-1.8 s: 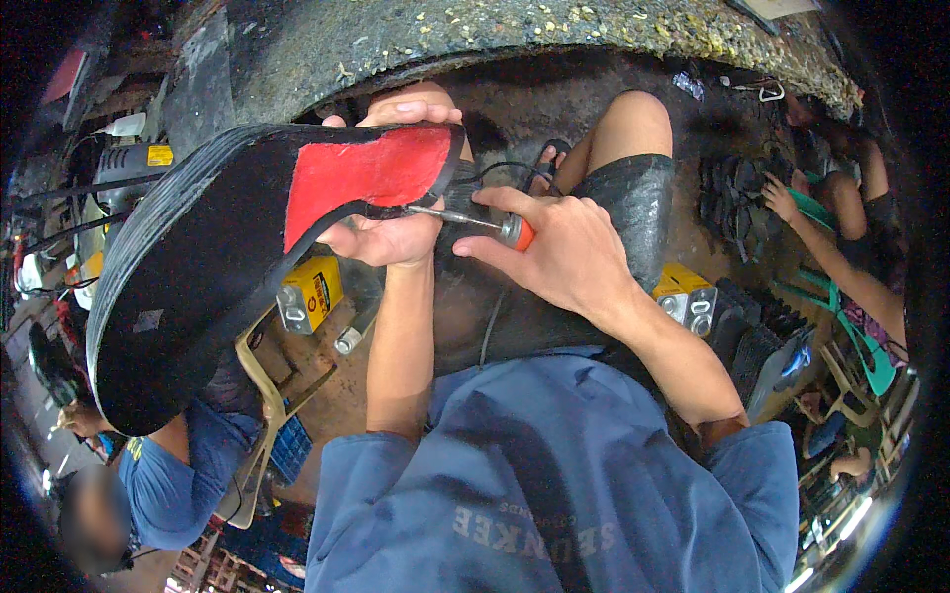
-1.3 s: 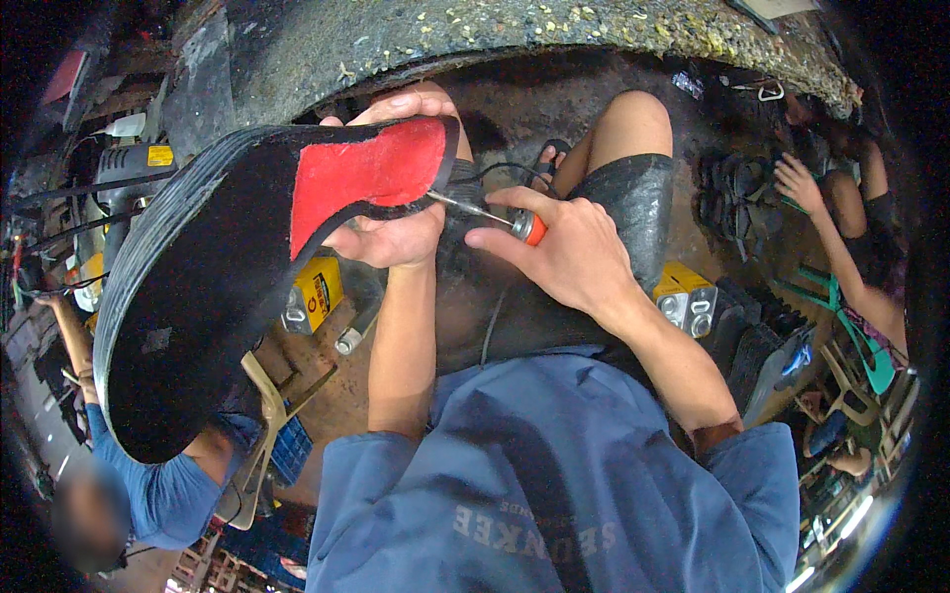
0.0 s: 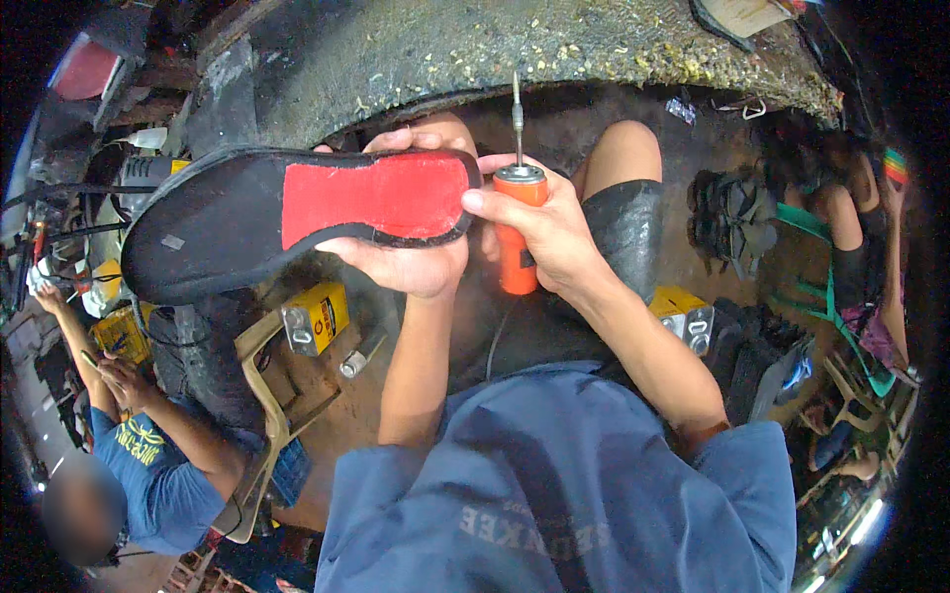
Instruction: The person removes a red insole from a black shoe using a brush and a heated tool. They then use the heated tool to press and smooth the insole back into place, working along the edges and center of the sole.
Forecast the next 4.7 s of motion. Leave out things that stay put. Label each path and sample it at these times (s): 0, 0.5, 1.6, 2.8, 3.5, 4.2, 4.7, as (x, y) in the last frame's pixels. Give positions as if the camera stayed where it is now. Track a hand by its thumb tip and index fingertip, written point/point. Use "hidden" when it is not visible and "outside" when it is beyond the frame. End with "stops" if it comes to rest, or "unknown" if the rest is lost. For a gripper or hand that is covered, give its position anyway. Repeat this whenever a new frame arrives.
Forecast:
black shoe sole with red insert: (304, 208) (465, 280) (419, 232) (422, 235) (427, 228) (432, 224) (440, 224)
orange-handled soldering iron: (520, 190) (537, 132) (541, 126) (545, 126) (543, 128) stops
left hand: (302, 267)/(350, 144) (368, 191)/(457, 178) (358, 107)/(430, 119) (379, 100)/(439, 119) (366, 100)/(432, 114) (361, 99)/(428, 104) (348, 107)/(428, 100)
right hand: (467, 197)/(476, 176) (491, 168)/(500, 141) (498, 156)/(492, 55) (507, 152)/(494, 54) (505, 155)/(489, 53) (505, 160)/(487, 52) (514, 158)/(491, 51)

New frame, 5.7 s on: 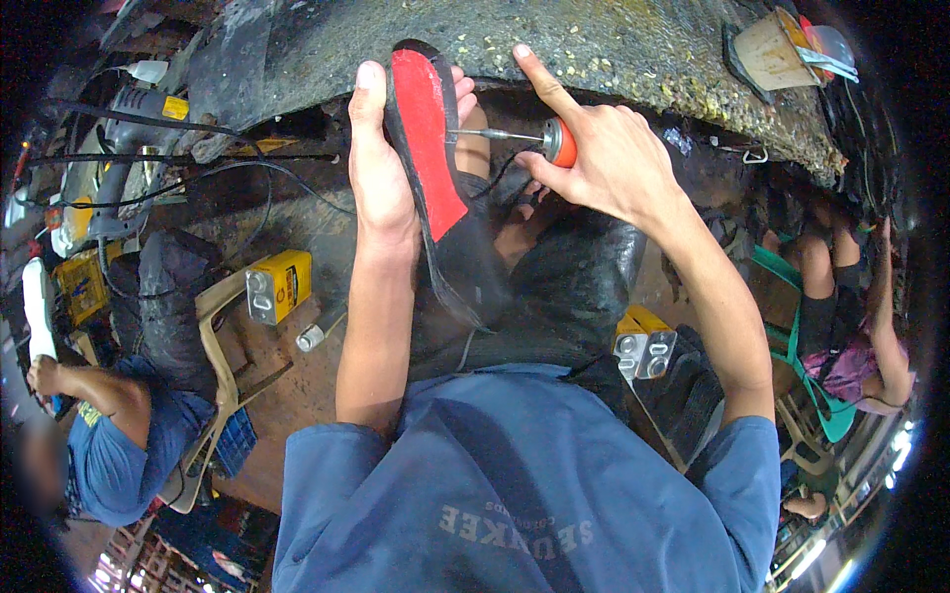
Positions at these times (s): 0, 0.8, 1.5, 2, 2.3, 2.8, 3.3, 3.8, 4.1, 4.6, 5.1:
black shoe sole with red insert: (438, 190) (438, 190) (439, 190) (439, 192) (439, 195) (438, 204) (436, 216) (436, 225) (427, 233) (399, 253) (390, 239)
orange-handled soldering iron: (558, 142) (556, 145) (552, 142) (551, 140) (550, 138) (548, 136) (548, 136) (547, 134) (542, 135) (498, 167) (430, 157)
left hand: (347, 68)/(435, 65) (340, 67)/(434, 66) (339, 70)/(436, 67) (344, 69)/(437, 67) (348, 69)/(439, 71) (351, 76)/(440, 78) (356, 84)/(443, 89) (362, 97)/(442, 103) (340, 112)/(425, 109) (291, 155)/(385, 126) (288, 155)/(385, 133)
right hand: (532, 157)/(525, 49) (535, 161)/(524, 49) (530, 156)/(525, 47) (527, 150)/(523, 44) (525, 148)/(522, 42) (525, 145)/(522, 43) (526, 143)/(522, 41) (523, 140)/(522, 41) (512, 142)/(525, 43) (434, 152)/(466, 140) (392, 126)/(401, 152)

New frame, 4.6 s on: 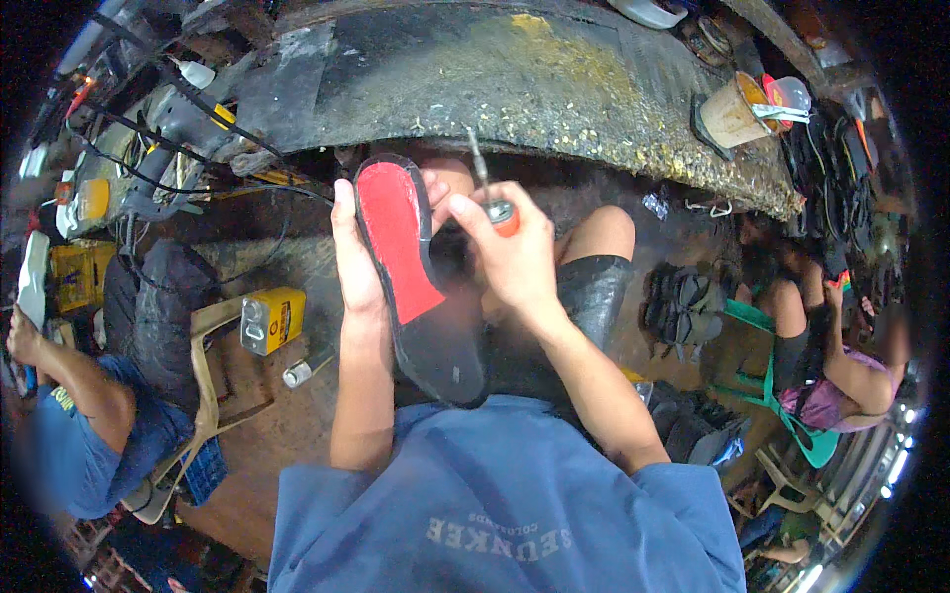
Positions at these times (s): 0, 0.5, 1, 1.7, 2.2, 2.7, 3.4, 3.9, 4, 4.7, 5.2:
orange-handled soldering iron: (502, 216) (444, 205) (451, 201) (456, 209) (518, 225) (529, 223) (539, 217) stops
left hand: (333, 182)/(412, 172) (327, 183)/(410, 179) (335, 176)/(415, 179) (345, 183)/(420, 189) (358, 165)/(421, 174) (413, 172)/(442, 196) (429, 163)/(459, 187) stops
right hand: (452, 198)/(476, 193) (417, 173)/(418, 199) (424, 169)/(426, 199) (427, 180)/(426, 195) (476, 234)/(493, 202) (501, 231)/(518, 147) (517, 224)/(530, 134) stops

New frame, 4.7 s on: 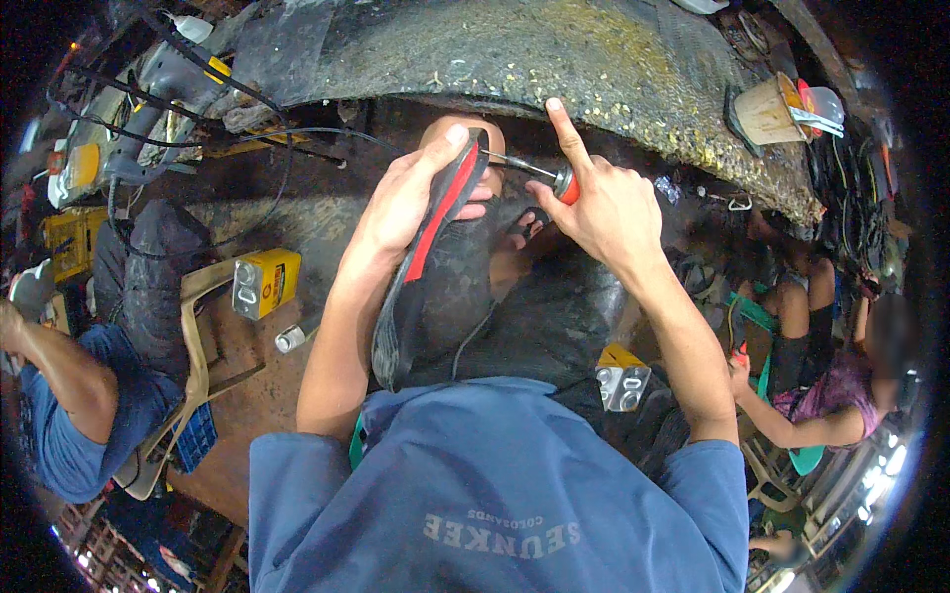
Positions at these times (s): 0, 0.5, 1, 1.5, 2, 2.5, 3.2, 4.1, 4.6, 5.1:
black shoe sole with red insert: (420, 256) (420, 257) (419, 256) (409, 246) (390, 242) (384, 251) (387, 258) (401, 277) (394, 275) (410, 283)
orange-handled soldering iron: (566, 184) (562, 188) (561, 187) (564, 199) (485, 270) (459, 283) (460, 279) (475, 267) (485, 272) (504, 253)
left hand: (452, 126)/(477, 156) (444, 125)/(476, 156) (440, 124)/(474, 152) (388, 113)/(455, 136) (240, 239)/(302, 115) (227, 279)/(279, 168) (234, 274)/(298, 163) (256, 249)/(353, 154) (251, 219)/(347, 145) (286, 184)/(388, 145)
right hand: (539, 191)/(555, 99) (537, 197)/(553, 100) (534, 194)/(556, 98) (525, 210)/(555, 113) (419, 289)/(444, 211) (406, 300)/(424, 228) (398, 293)/(421, 225) (405, 284)/(443, 236) (430, 280)/(456, 227) (453, 260)/(481, 204)

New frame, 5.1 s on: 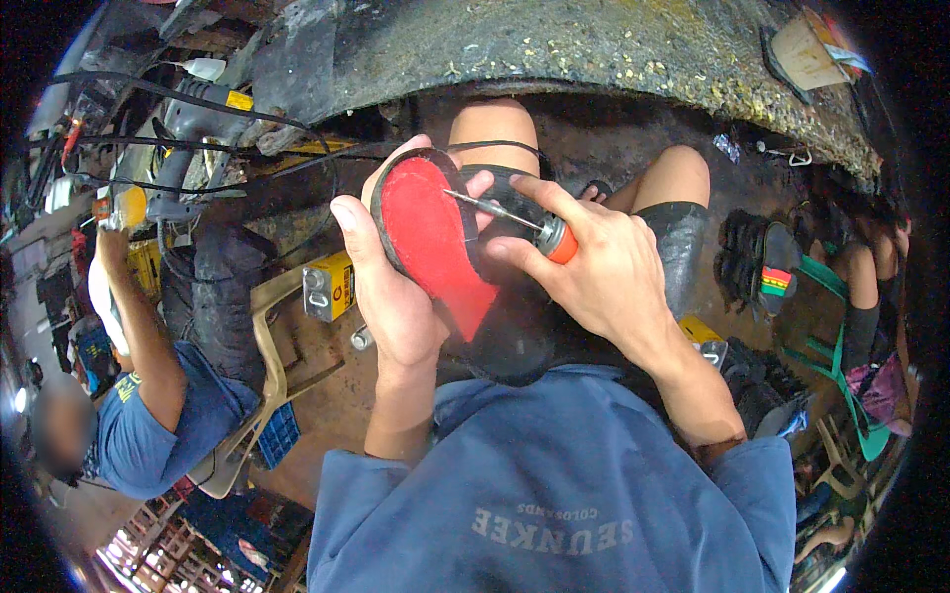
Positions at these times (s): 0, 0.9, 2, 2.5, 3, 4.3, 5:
black shoe sole with red insert: (457, 282) (459, 272) (463, 273) (474, 273) (476, 279) (487, 287) (498, 278)
orange-handled soldering iron: (555, 239) (547, 264) (538, 266) (544, 261) (546, 260) (560, 259) (575, 254)
left hand: (316, 204)/(415, 146) (307, 247)/(390, 153) (313, 274)/(389, 159) (319, 269)/(402, 159) (327, 265)/(415, 161) (342, 258)/(436, 165) (358, 234)/(455, 151)
right hand: (503, 252)/(526, 190) (489, 273)/(514, 231) (477, 274)/(501, 238) (481, 269)/(508, 235) (484, 269)/(512, 235) (490, 269)/(526, 233) (508, 261)/(543, 227)

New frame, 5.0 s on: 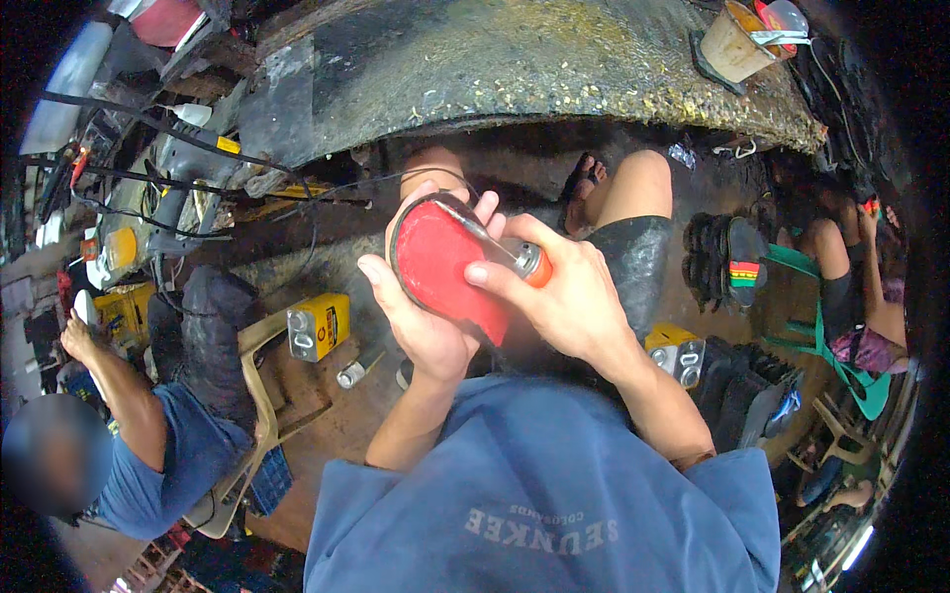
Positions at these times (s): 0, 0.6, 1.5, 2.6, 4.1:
black shoe sole with red insert: (466, 291) (455, 285) (435, 281) (452, 299) (430, 263)
orange-handled soldering iron: (533, 264) (527, 267) (538, 259) (573, 240) (513, 327)
left hand: (342, 259)/(421, 185) (329, 255)/(413, 180) (322, 209)/(410, 157) (378, 188)/(477, 173) (284, 268)/(315, 181)
right hand: (474, 275)/(503, 244) (468, 279)/(501, 246) (478, 277)/(510, 236) (514, 259)/(555, 209) (459, 350)/(497, 303)

